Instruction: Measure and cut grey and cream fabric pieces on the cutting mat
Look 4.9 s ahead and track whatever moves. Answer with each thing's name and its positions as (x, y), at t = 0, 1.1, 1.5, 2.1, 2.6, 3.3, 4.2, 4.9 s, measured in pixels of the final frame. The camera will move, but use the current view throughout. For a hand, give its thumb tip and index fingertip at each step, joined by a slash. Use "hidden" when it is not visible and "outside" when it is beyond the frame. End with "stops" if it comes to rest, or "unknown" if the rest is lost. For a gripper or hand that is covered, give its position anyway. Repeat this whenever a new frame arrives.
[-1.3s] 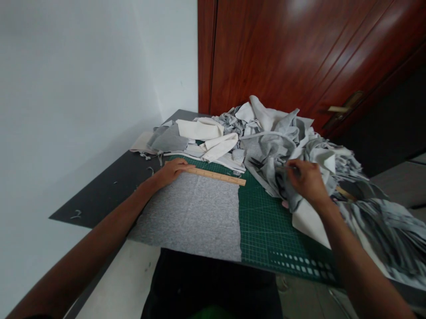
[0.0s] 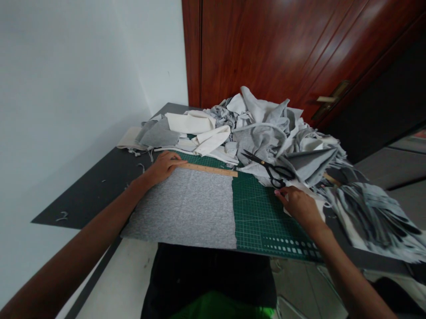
pink tailor's chalk: (278, 192) (236, 177) (212, 171) (212, 172) (211, 172) (211, 172) (215, 174) (232, 176)
left hand: (178, 163)/(186, 164) (200, 171)/(206, 166) (201, 172)/(207, 169) stops
right hand: (276, 192)/(280, 195) (234, 178)/(234, 179) (210, 171)/(210, 173) (211, 173)/(210, 174) (210, 172)/(209, 174) (210, 173)/(206, 173) (215, 174)/(211, 175) (231, 177)/(227, 177)

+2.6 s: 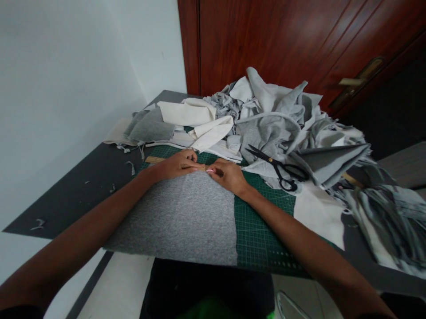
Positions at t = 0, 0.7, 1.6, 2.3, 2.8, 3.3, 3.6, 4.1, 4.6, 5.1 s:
pink tailor's chalk: (210, 171) (210, 171) (215, 173) (234, 176) (239, 177) (243, 178) (245, 179) (243, 175) (183, 166) (183, 168)
left hand: (198, 170)/(205, 168) (199, 171)/(204, 169) (198, 171)/(204, 170) (199, 171)/(204, 170) (199, 171)/(205, 170) (197, 171)/(204, 170) (194, 169)/(204, 165) (182, 165)/(186, 164) (183, 165)/(181, 167) (183, 165)/(181, 166)
right hand: (209, 172)/(207, 173) (209, 172)/(204, 172) (214, 174)/(209, 174) (233, 177)/(228, 177) (238, 178)/(234, 177) (241, 180)/(238, 179) (243, 181)/(240, 180) (240, 176)/(239, 176) (184, 168)/(184, 170) (184, 169)/(183, 171)

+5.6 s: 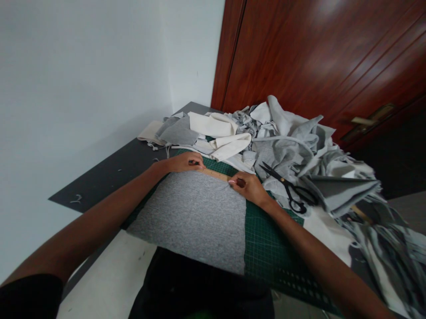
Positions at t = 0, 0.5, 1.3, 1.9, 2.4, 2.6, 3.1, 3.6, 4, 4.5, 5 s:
pink tailor's chalk: (232, 183) (242, 185) (209, 209) (187, 165) (191, 167) (206, 173) (224, 178) (179, 161) stops
left hand: (203, 168)/(203, 170) (203, 169)/(202, 170) (201, 167)/(203, 164) (189, 162)/(185, 164) (190, 162)/(186, 164) (190, 162)/(186, 165) (189, 162)/(186, 164) (177, 160)/(178, 160) stops
right hand: (230, 183)/(230, 185) (239, 185)/(240, 189) (208, 213)/(206, 214) (187, 166)/(186, 167) (192, 170)/(190, 170) (207, 175)/(206, 177) (221, 179)/(223, 181) (178, 162)/(179, 163) stops

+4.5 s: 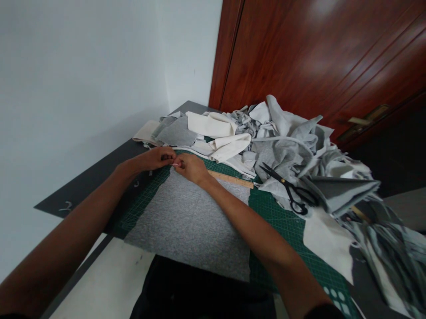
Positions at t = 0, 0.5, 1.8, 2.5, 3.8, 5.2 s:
wooden ruler: (211, 174) (212, 174) (212, 174) (212, 173) (211, 168) (215, 165)
black scissors: (288, 185) (288, 185) (288, 185) (288, 185) (284, 185) (292, 200)
pink tailor's chalk: (175, 165) (175, 164) (243, 175) (242, 163) stops
left hand: (175, 161)/(173, 163) (174, 161)/(174, 163) (178, 162)/(179, 162) (185, 162)/(185, 161) (188, 162)/(188, 159) (245, 184)/(250, 186)
right hand: (175, 166)/(174, 168) (175, 166)/(174, 167) (243, 175)/(242, 177) (261, 200)/(258, 204) (288, 203)/(289, 197) (298, 218)/(300, 215)

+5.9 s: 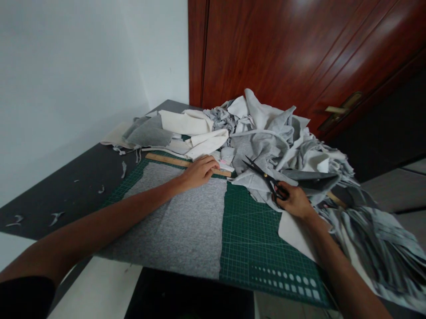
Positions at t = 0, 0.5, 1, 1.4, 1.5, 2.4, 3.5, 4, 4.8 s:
wooden ruler: (187, 165) (189, 165) (188, 163) (168, 173) (164, 180) (194, 241) (200, 230) (203, 225) (203, 229)
black scissors: (268, 179) (267, 179) (266, 179) (267, 180) (267, 180) (268, 178) (278, 174) stops
left hand: (212, 168)/(218, 170) (205, 166)/(206, 167) (195, 166)/(193, 166) (178, 174)/(180, 173) (176, 181)/(176, 181) (212, 217)/(197, 215) (208, 203)/(215, 186) (210, 198)/(216, 182) (204, 212)/(211, 190)
right hand: (275, 198)/(276, 192) (274, 197)/(274, 193) (274, 197)/(274, 193) (274, 198)/(274, 193) (274, 198)/(274, 193) (274, 196)/(275, 191) (278, 192)/(283, 186) (277, 193)/(281, 191) (278, 193)/(280, 189)

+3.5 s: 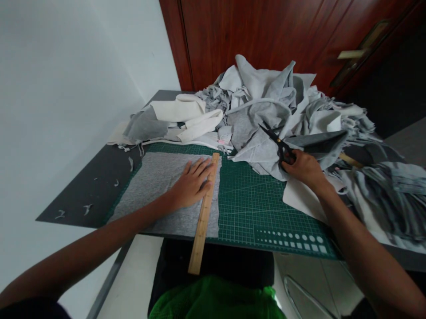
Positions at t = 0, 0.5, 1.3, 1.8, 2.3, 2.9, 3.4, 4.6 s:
wooden ruler: (206, 206) (208, 202) (208, 205) (210, 203) (210, 203) (209, 204) (197, 206) (194, 204)
cream fabric rectangle: (304, 198) (304, 198) (304, 198) (304, 198) (307, 194) (309, 195) (239, 212) (240, 225)
flat grey fabric panel: (170, 191) (170, 191) (170, 191) (170, 191) (170, 191) (170, 191) (143, 195) (157, 191)
left hand: (209, 182)/(215, 166) (211, 178)/(215, 162) (206, 190)/(211, 171) (208, 190)/(211, 170) (207, 191)/(214, 176) (209, 195)/(215, 177) (195, 197)/(204, 178) (221, 198)/(223, 184)
right hand: (281, 162)/(287, 155) (280, 164)/(284, 161) (280, 163)/(283, 159) (282, 166)/(283, 157) (317, 181)/(317, 173) (331, 187)/(330, 188) (248, 236)/(237, 232) (253, 198)/(255, 182)

